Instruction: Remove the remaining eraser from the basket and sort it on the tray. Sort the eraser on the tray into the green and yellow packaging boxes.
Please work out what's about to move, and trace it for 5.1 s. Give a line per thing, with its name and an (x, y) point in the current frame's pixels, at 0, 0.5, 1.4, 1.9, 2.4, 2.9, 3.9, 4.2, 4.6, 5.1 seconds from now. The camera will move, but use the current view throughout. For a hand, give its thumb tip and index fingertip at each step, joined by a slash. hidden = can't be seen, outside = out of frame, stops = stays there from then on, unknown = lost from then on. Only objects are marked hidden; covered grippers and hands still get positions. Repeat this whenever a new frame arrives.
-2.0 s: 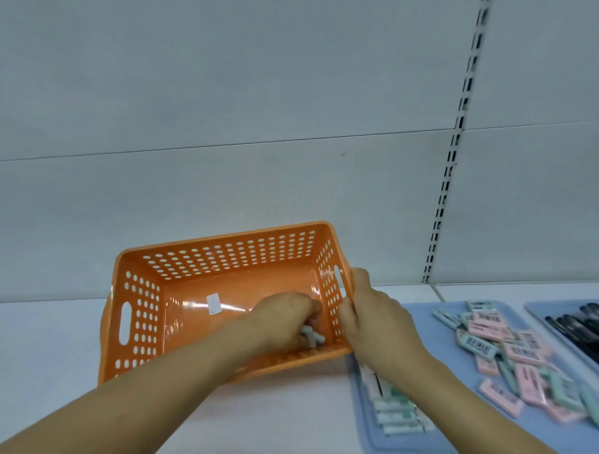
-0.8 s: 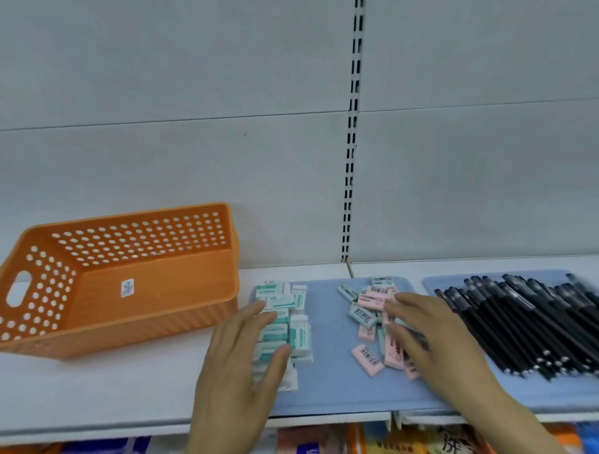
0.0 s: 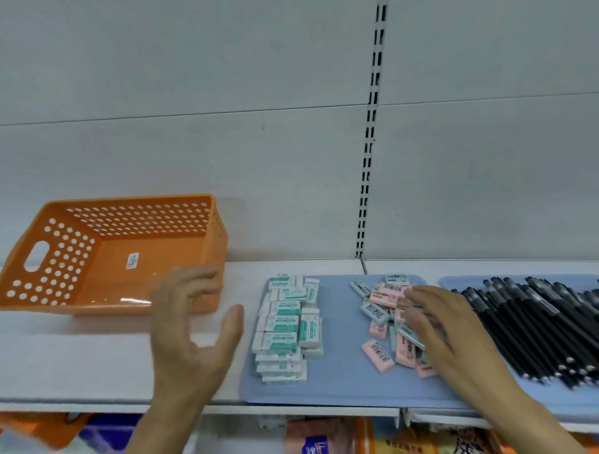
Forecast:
blue tray of erasers: (344, 339) (344, 339) (344, 339) (355, 340) (361, 335) (370, 423) hidden hidden hidden hidden
left hand: (243, 306)/(227, 286) (304, 261)/(302, 283) (277, 312)/(265, 300) (277, 289)/(281, 324) (303, 295)/(284, 301) (277, 372)/(268, 343) outside unknown
right hand: (412, 315)/(401, 293) (390, 258)/(384, 263) (433, 310)/(451, 301) (427, 302)/(428, 332) (440, 311)/(451, 295) (472, 396)/(500, 357) unknown

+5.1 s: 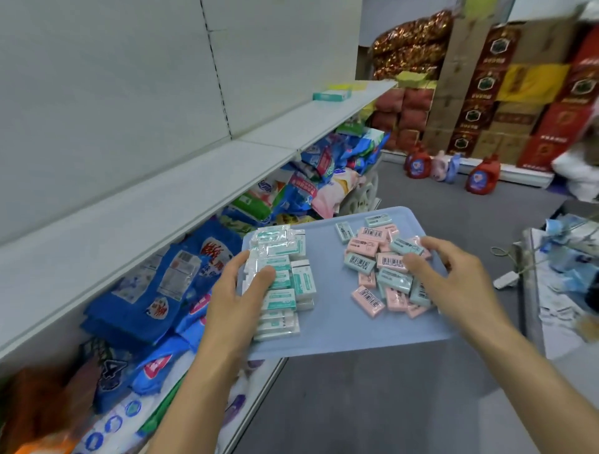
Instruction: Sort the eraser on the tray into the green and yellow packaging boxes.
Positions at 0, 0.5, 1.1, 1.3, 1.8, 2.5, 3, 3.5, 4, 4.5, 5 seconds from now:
blue tray of erasers: (339, 281) (384, 186) (372, 125) (353, 114) (326, 104) stops
white and green wrapped eraser: hidden hidden hidden hidden hidden hidden hidden (311, 100) (326, 72) (329, 92) (327, 94)
white and green wrapped eraser: hidden hidden hidden hidden hidden hidden hidden (300, 96) (314, 71) (326, 79) (325, 78)
left hand: (268, 267)/(259, 247) (341, 174)/(336, 164) (345, 116)/(337, 111) (328, 104)/(318, 102) (307, 103)/(297, 103) (306, 105)/(293, 111) (301, 100)/(296, 99) (298, 98)/(297, 98) (314, 76)/(313, 77) (325, 84)/(328, 81) (325, 83)/(326, 82)
right hand: (405, 255)/(416, 238) (425, 169)/(430, 162) (397, 113)/(398, 112) (374, 102)/(375, 102) (337, 91)/(336, 91) (327, 95)/(328, 98) (310, 104)/(305, 103) (312, 106)/(307, 104) (322, 77)/(321, 80) (327, 92)/(327, 90) (328, 97)/(331, 97)

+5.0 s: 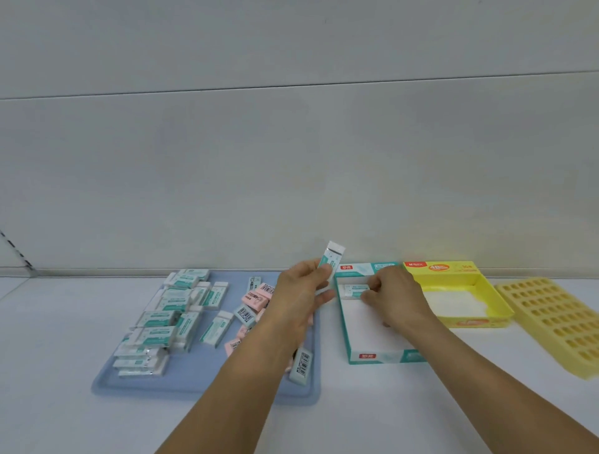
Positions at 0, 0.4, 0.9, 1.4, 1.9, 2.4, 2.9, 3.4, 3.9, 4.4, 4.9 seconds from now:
white and green wrapped eraser: (330, 258) (362, 231) (385, 289) stops
white and green wrapped eraser: hidden hidden hidden hidden hidden (221, 283) (213, 272) (264, 266) (366, 285) (359, 304) (352, 303)
white and green wrapped eraser: (217, 329) (217, 329) (217, 329) (217, 329) (217, 329) (220, 320) (167, 266) (224, 255) (281, 257) (292, 266) (318, 265)
left hand: (330, 268)/(336, 267) (362, 256)/(359, 243) (354, 285)/(352, 265) (354, 284)/(352, 268) (218, 299)/(215, 299) (218, 323)/(204, 312) (172, 272)/(177, 279) (232, 249)/(251, 252) (290, 256)/(297, 265) (298, 265)/(309, 273) (314, 270)/(331, 267)
right hand: (371, 294)/(374, 301) (352, 236)/(355, 247) (400, 278)/(388, 270) (399, 281)/(393, 282) (261, 268)/(272, 283) (222, 295)/(210, 290) (220, 278)/(219, 263) (259, 280)/(251, 256) (371, 279)/(362, 285) (361, 302)/(354, 294) (334, 266)/(326, 270)

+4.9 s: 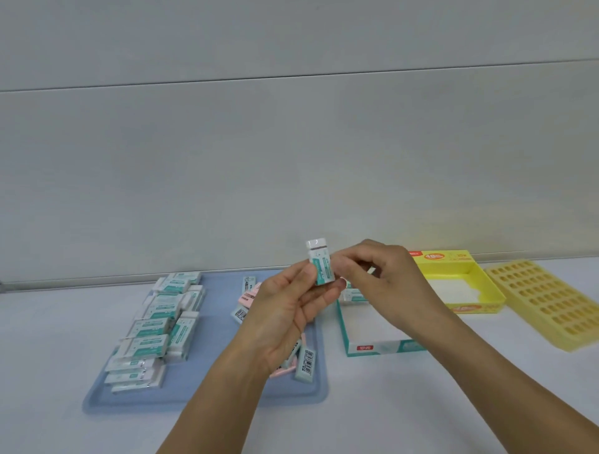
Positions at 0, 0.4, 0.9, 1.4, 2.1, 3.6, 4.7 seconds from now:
white and green wrapped eraser: (320, 261) (366, 249) (386, 295) stops
white and green wrapped eraser: hidden hidden hidden hidden (181, 332) (354, 309) (358, 308)
white and green wrapped eraser: hidden hidden hidden hidden (134, 331) (298, 284) (385, 307)
left hand: (315, 267)/(330, 262) (363, 269)/(373, 255) (351, 288)/(345, 273) (345, 286)/(340, 265) (153, 327)/(140, 315) (298, 293)/(299, 275) (351, 300)/(345, 290)
right hand: (334, 261)/(327, 266) (364, 257)/(369, 255) (386, 286)/(383, 277) (361, 282)/(357, 271) (162, 325)/(186, 334) (360, 309)/(350, 304) (385, 298)/(379, 292)

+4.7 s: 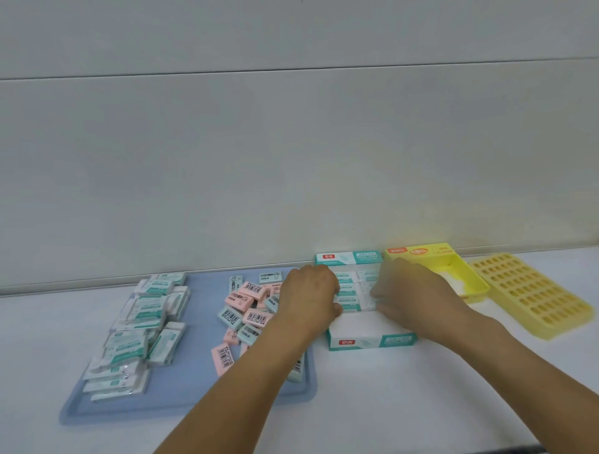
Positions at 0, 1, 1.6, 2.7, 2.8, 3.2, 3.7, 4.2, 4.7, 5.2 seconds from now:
white and green wrapped eraser: hidden (149, 357) (162, 353) (345, 312) (346, 315) (340, 321) stops
white and green wrapped eraser: hidden (122, 352) (133, 330) (320, 285) (319, 283) (316, 289) (345, 295) (380, 320) (383, 319) (385, 318)
left hand: (339, 297)/(333, 287) (127, 363)/(124, 327) (137, 339)/(128, 321) (326, 294)/(323, 285) (327, 290)/(323, 282) (326, 304)/(320, 287) (341, 305)/(338, 275) (343, 315)/(337, 296) (262, 305)/(259, 282) (113, 372)/(106, 338)
right hand: (372, 294)/(367, 288) (150, 369)/(137, 336) (200, 358)/(179, 346) (357, 300)/(363, 323) (355, 301)/(373, 316) (344, 320)/(345, 310) (349, 300)/(342, 277) (373, 317)/(369, 302) (309, 299)/(310, 288) (142, 312)/(127, 297)

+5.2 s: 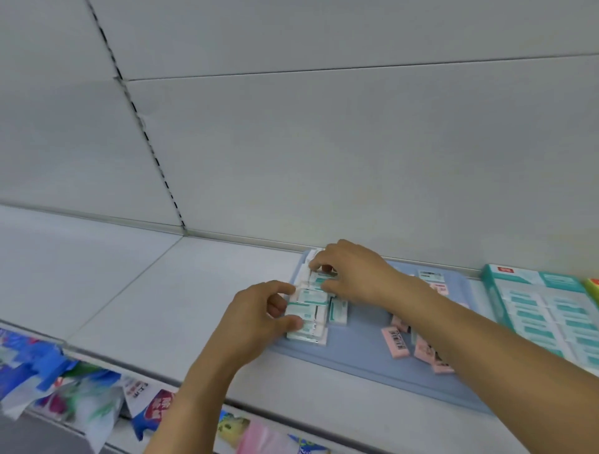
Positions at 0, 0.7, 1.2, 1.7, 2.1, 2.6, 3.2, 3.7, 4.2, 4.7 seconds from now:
white and green wrapped eraser: (321, 279) (407, 285) (562, 346) (551, 359) (547, 353) (550, 357) (547, 357) (570, 358) hidden hidden
white and green wrapped eraser: (305, 312) (312, 311) (501, 294) (525, 298) (528, 301) (527, 299) (535, 302) (545, 301) outside outside
left hand: (302, 320)/(295, 290) (310, 323)/(302, 304) (471, 300)/(469, 297) (495, 302)/(489, 296) (504, 304)/(495, 298) (501, 303)/(495, 298) (510, 306)/(503, 301) (514, 312)/(518, 301) outside/(579, 353) (598, 387)/(586, 357)
right hand: (322, 277)/(308, 261) (411, 277)/(402, 271) (578, 351)/(582, 347) (549, 356)/(562, 356) (559, 341)/(549, 347) (551, 358)/(558, 361) (548, 359)/(566, 363) (555, 289)/(546, 306) (595, 360)/(595, 340) (590, 364)/(581, 359)

